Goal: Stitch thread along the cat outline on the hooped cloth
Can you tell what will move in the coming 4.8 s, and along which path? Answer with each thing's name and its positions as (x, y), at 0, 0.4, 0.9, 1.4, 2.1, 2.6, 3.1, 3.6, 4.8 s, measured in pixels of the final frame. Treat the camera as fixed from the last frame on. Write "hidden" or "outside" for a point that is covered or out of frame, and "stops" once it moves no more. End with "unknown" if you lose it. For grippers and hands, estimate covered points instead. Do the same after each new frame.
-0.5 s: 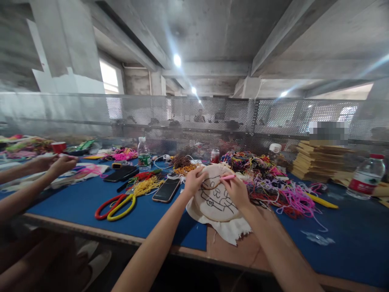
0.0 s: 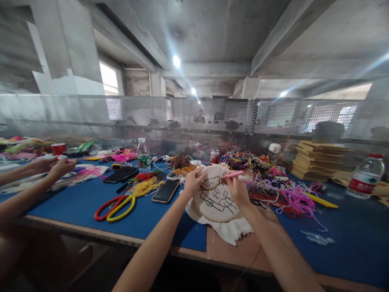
pink punch needle pen: (233, 174) (229, 177) (227, 180) (233, 176) (230, 178) (233, 176) (234, 175) (234, 174) (230, 170)

